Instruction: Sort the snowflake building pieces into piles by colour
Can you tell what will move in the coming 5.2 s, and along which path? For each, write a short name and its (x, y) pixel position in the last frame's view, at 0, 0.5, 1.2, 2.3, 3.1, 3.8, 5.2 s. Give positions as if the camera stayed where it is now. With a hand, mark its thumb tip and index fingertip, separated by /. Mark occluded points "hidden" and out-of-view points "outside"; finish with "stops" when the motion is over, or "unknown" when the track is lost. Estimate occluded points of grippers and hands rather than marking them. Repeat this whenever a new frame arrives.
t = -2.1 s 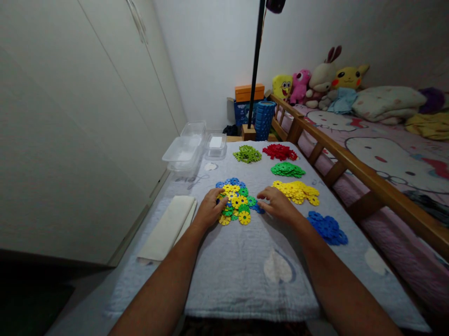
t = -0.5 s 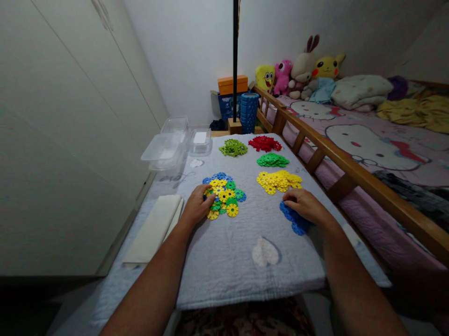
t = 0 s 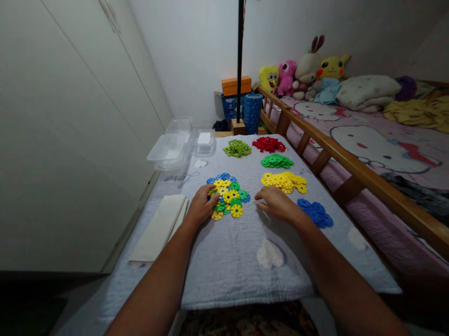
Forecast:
blue snowflake piece: (246, 198) (247, 197) (257, 199) hidden hidden hidden hidden
green snowflake piece: (243, 195) (243, 195) (243, 195) (246, 200) (274, 161) (266, 160) hidden
yellow snowflake piece: (236, 211) (236, 211) (236, 211) (236, 211) (236, 211) (236, 211) (242, 201)
right hand: (258, 204)/(255, 202) (246, 204)/(240, 192) (258, 204)/(252, 189) (248, 208)/(243, 198) (272, 167)/(271, 164) (267, 159)/(266, 160) (240, 205)/(237, 200)

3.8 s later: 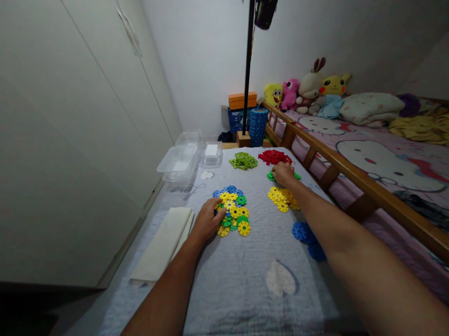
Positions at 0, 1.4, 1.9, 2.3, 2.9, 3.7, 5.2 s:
yellow snowflake piece: (244, 229) (249, 217) (260, 204) (300, 193) (301, 194) hidden hidden
right hand: (273, 172)/(272, 174) (247, 221)/(244, 216) (263, 205)/(256, 198) (301, 191)/(299, 189) (302, 192)/(299, 189) (249, 223)/(247, 215) unknown

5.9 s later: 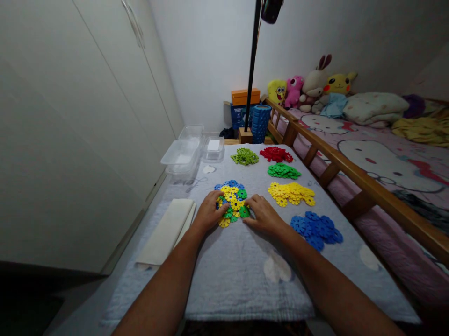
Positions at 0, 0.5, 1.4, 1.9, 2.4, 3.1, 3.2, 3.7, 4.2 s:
green snowflake piece: (245, 212) (267, 182) (282, 166) (279, 168) hidden hidden hidden hidden hidden
yellow snowflake piece: (245, 206) (245, 206) (245, 206) (245, 206) (245, 206) (247, 205) (253, 203) (291, 188) (290, 189)
right hand: (245, 219)/(244, 208) (268, 187)/(266, 181) (283, 166)/(279, 162) (281, 169)/(277, 164) (285, 168)/(279, 160) (248, 207)/(246, 205) (255, 201)/(252, 202) (292, 186)/(290, 185) (293, 188)/(289, 185)

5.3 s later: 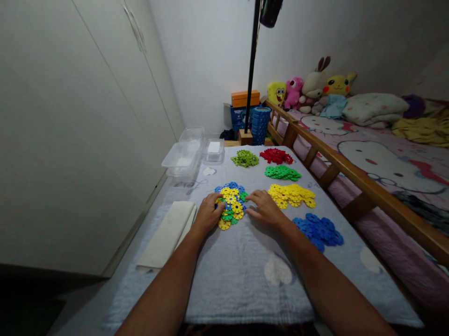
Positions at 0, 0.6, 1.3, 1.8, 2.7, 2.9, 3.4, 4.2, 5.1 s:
yellow snowflake piece: (239, 214) (244, 208) (291, 192) (288, 192) hidden hidden hidden hidden hidden
yellow snowflake piece: hidden hidden hidden hidden (242, 203) (242, 201) (283, 186) hidden hidden
left hand: (224, 203)/(224, 197) (226, 204)/(225, 197) (230, 221)/(229, 200) (230, 207)/(231, 197) (222, 228)/(223, 200) (225, 221)/(227, 202) (226, 211)/(228, 199) (220, 210)/(227, 195) (232, 218)/(230, 199)
right hand: (247, 210)/(245, 200) (246, 205)/(242, 205) (291, 192)/(288, 189) (288, 190)/(284, 189) (244, 207)/(237, 200) (244, 204)/(240, 204) (283, 183)/(277, 183) (269, 192)/(266, 191) (248, 207)/(241, 206)

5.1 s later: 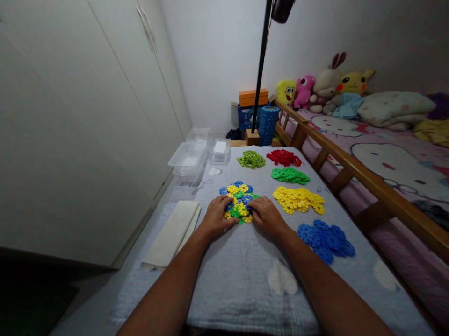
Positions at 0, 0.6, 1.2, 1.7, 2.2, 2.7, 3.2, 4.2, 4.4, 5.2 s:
blue snowflake piece: (248, 201) (289, 205) (324, 228) hidden hidden hidden hidden hidden hidden hidden
mixed-colour heap of snowflake pieces: (239, 202) (239, 202) (239, 202) (239, 202) (237, 203) (240, 207) (240, 206) (238, 210) (237, 212) (244, 207)
left hand: (236, 220)/(235, 200) (234, 212)/(234, 201) (234, 212)/(233, 201) (237, 216)/(235, 199) (242, 232)/(229, 193) (242, 227)/(236, 192) (241, 223)/(239, 198) (238, 196)/(242, 194) (237, 203)/(243, 194) (245, 222)/(239, 195)
right hand: (253, 210)/(245, 209) (292, 201)/(287, 200) (325, 228)/(320, 228) (280, 212)/(276, 211) (235, 193)/(237, 183) (243, 197)/(239, 192) (246, 207)/(240, 197) (241, 217)/(243, 191) (242, 206)/(242, 196) (250, 208)/(248, 197)

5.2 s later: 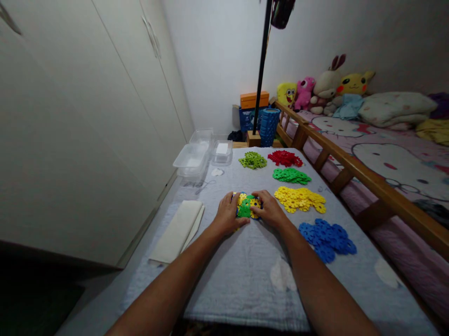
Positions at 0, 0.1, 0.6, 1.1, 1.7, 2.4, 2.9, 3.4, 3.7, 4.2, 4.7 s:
blue snowflake piece: hidden hidden (258, 201) (255, 200) (293, 212) (316, 234) hidden hidden hidden hidden hidden
blue snowflake piece: hidden hidden hidden hidden (260, 206) (260, 206) (260, 205) (259, 207) (261, 207) (318, 219) (337, 233)
left hand: (247, 221)/(241, 195) (249, 217)/(242, 193) (242, 240)/(234, 199) (246, 220)/(237, 193) (237, 209)/(231, 192) (236, 211)/(233, 194) stops
right hand: (252, 207)/(250, 196) (253, 205)/(250, 195) (256, 205)/(254, 199) (254, 198)/(257, 202) (292, 210)/(291, 208) (315, 229)/(312, 228) (260, 210)/(260, 201) (261, 210)/(259, 206) (262, 211)/(258, 203) (315, 221)/(313, 213) (333, 233)/(326, 222)

